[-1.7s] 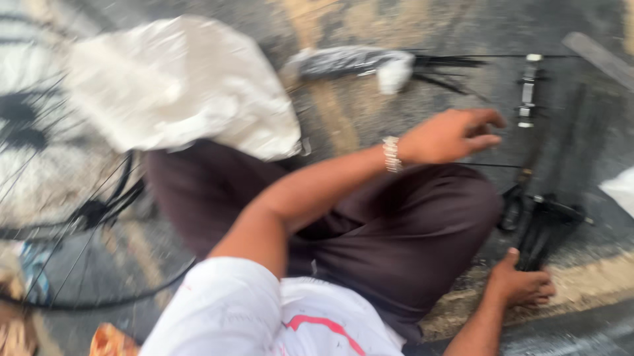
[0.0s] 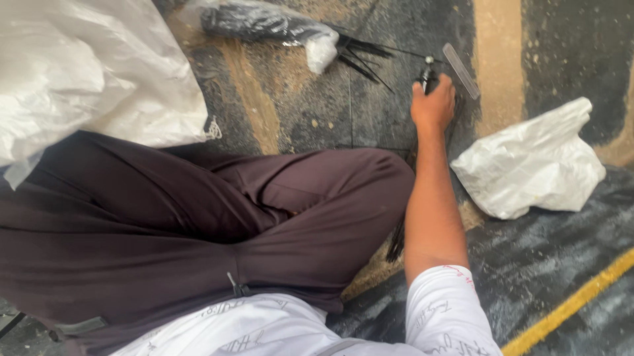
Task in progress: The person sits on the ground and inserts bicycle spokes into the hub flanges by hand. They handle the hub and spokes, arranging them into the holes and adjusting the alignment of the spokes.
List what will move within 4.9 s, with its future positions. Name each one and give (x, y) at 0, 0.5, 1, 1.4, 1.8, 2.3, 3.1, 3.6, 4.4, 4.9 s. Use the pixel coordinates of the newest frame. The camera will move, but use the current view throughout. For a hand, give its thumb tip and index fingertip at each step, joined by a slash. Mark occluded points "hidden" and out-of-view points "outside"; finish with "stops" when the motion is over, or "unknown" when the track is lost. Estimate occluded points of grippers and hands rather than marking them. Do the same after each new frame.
black bicycle hub: (427, 79) (432, 95) (417, 93) (336, 114) (241, 49) (235, 33) (263, 68) (304, 118) (300, 106) (315, 107)
bunch of black spokes: (362, 53) (362, 53) (362, 53) (362, 53) (362, 53) (339, 61) (329, 68) (327, 79) (369, 105) (374, 129)
right hand: (413, 86)/(439, 76) (408, 111)/(435, 105) (414, 92)/(409, 89) (331, 108)/(327, 86) (349, 54)/(354, 44) (355, 55)/(358, 52) (330, 80)/(338, 71) (328, 89)/(336, 82) (394, 125)/(402, 131) (384, 151)/(380, 165)

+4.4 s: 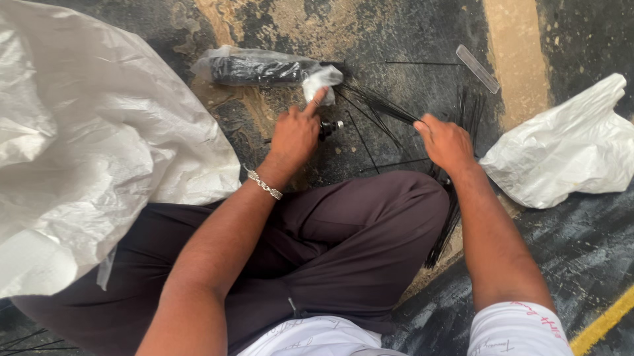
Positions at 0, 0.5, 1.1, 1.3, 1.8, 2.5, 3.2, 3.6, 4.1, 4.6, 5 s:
black bicycle hub: (321, 130) (331, 128) (368, 114) (369, 111) (439, 121) (257, 131) (232, 90) (146, 83) (152, 72) (170, 61) (191, 43)
bunch of black spokes: (388, 109) (397, 130) (389, 131) (390, 127) (497, 61) (412, 80) (333, 74) (300, 84) (388, 50) (375, 78) (421, 60)
left hand: (310, 125)/(306, 128) (326, 143)/(325, 125) (388, 129)/(381, 124) (387, 128)/(380, 124) (447, 134)/(460, 112) (292, 147)/(284, 104) (274, 101)/(260, 79) (204, 79)/(190, 81) (215, 77)/(201, 76) (223, 79)/(207, 60) (201, 63)/(209, 33)
right hand: (417, 124)/(427, 127) (412, 150)/(410, 163) (399, 149)/(390, 162) (384, 154)/(381, 155) (491, 96)/(463, 107) (380, 96)/(361, 99) (319, 86)/(321, 90) (300, 107)/(300, 106) (385, 65)/(388, 59) (377, 72)/(387, 69) (423, 52)/(429, 50)

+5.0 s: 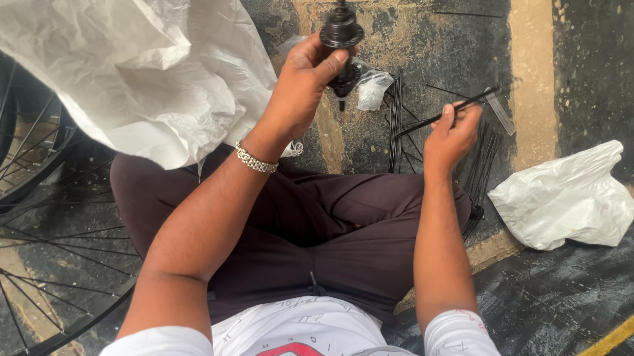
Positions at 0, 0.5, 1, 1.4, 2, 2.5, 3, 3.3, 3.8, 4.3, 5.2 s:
black bicycle hub: (342, 44) (358, 60) (356, 63) (374, 86) (386, 111) (388, 115) (380, 113) (364, 126) (353, 109) (356, 116) (354, 101)
bunch of black spokes: (446, 113) (372, 138) (397, 150) (474, 167) (495, 193) (489, 164) (528, 183) (535, 174) (615, 179) (400, 130) (494, 204)
left hand: (345, 55)/(352, 43) (361, 87)/(363, 61) (359, 88)/(359, 52) (373, 118)/(380, 79) (375, 138)/(392, 99) (379, 140)/(392, 102) (375, 142)/(389, 104) (393, 158)/(381, 117) (383, 137)/(371, 95) (373, 135)/(363, 110) (356, 126)/(348, 95)
right hand: (448, 107)/(453, 107) (365, 139)/(368, 136) (390, 146)/(388, 142) (463, 161)/(465, 153) (464, 181)/(473, 173) (449, 153)/(450, 149) (518, 173)/(527, 168) (544, 170)/(538, 163) outside/(628, 162) (400, 154)/(403, 147) (503, 212)/(522, 192)

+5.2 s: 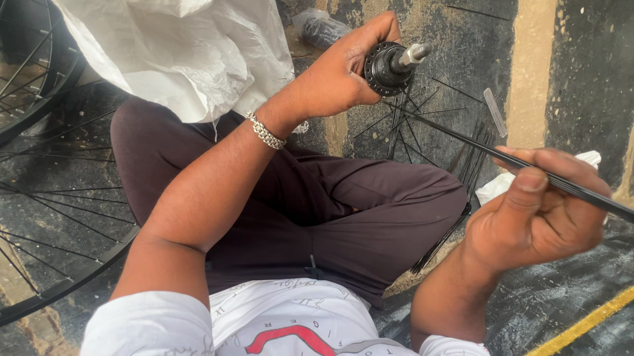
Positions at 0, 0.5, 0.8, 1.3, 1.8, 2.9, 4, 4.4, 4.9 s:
black bicycle hub: (388, 68) (391, 71) (394, 82) (399, 72) (405, 80) (417, 77) (420, 76) (422, 77) (424, 81)
bunch of black spokes: (520, 165) (510, 160) (508, 152) (518, 158) (515, 157) (527, 152) (517, 146) (529, 145) (535, 147)
left hand: (384, 95)/(385, 61) (387, 95)/(385, 63) (387, 103)/(381, 71) (395, 104)/(406, 72) (403, 111)/(411, 80) (412, 112)/(422, 84) (414, 110)/(425, 76) stops
right hand: (530, 170)/(544, 157) (516, 162)/(532, 148) (480, 137)/(494, 127) (503, 149)/(518, 137) (487, 146)/(503, 127) (506, 138)/(526, 123) (469, 127)/(486, 114) (520, 139)/(545, 125) (509, 135)/(528, 122)

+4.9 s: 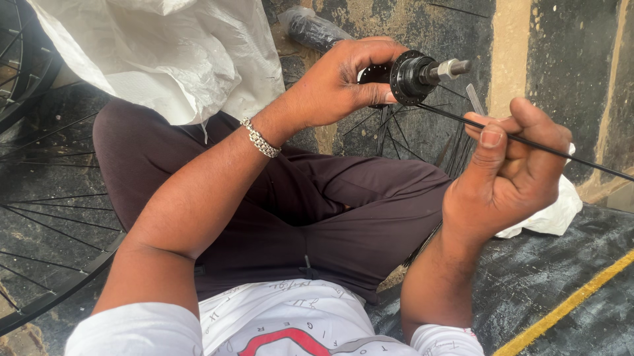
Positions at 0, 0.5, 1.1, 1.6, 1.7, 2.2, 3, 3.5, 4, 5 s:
black bicycle hub: (411, 77) (411, 72) (419, 65) (388, 31) (386, 37) (386, 36) (376, 31) (373, 27) (386, 31) (373, 42)
bunch of black spokes: (520, 140) (515, 141) (413, 123) (386, 118) (386, 118) (392, 112) (461, 80) (405, 109) (378, 111) (513, 150)
left hand: (402, 106)/(414, 68) (400, 100)/(416, 65) (404, 90)/(416, 60) (389, 71)/(392, 17) (390, 76)/(393, 33) (389, 70)/(392, 33) (381, 66)/(386, 33) (380, 60)/(379, 19) (381, 65)/(391, 34) (366, 72)/(380, 40)
right hand: (495, 129)/(513, 116) (493, 127)/(511, 118) (435, 116)/(479, 75) (398, 102)/(404, 114) (384, 102)/(405, 117) (389, 114)/(395, 117) (446, 90)/(439, 89) (404, 108)/(396, 102) (370, 112)/(364, 108) (490, 136)/(507, 128)

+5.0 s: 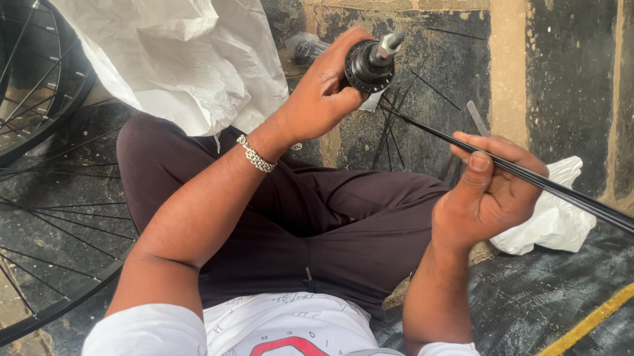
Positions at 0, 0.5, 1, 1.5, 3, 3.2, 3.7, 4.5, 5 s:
black bicycle hub: (369, 65) (379, 78) (379, 83) (380, 87) (384, 104) (385, 104) (387, 113) (380, 89) (365, 51)
bunch of black spokes: (505, 165) (507, 158) (507, 140) (505, 134) (485, 110) (486, 112) (483, 99) (438, 107) (407, 138)
left hand: (363, 92)/(375, 63) (362, 106)/(383, 67) (360, 110)/(385, 73) (359, 112)/(387, 74) (359, 124)/(387, 85) (359, 123)/(389, 81) (363, 129)/(389, 88) (363, 113)/(383, 78) (375, 88)/(374, 36)
right hand: (484, 152)/(499, 144) (471, 141)/(485, 135) (477, 123)/(492, 119) (471, 117)/(485, 114) (462, 105)/(465, 99) (463, 107)/(462, 102) (449, 107)/(442, 104) (379, 108)/(394, 88) (379, 143)/(379, 136)

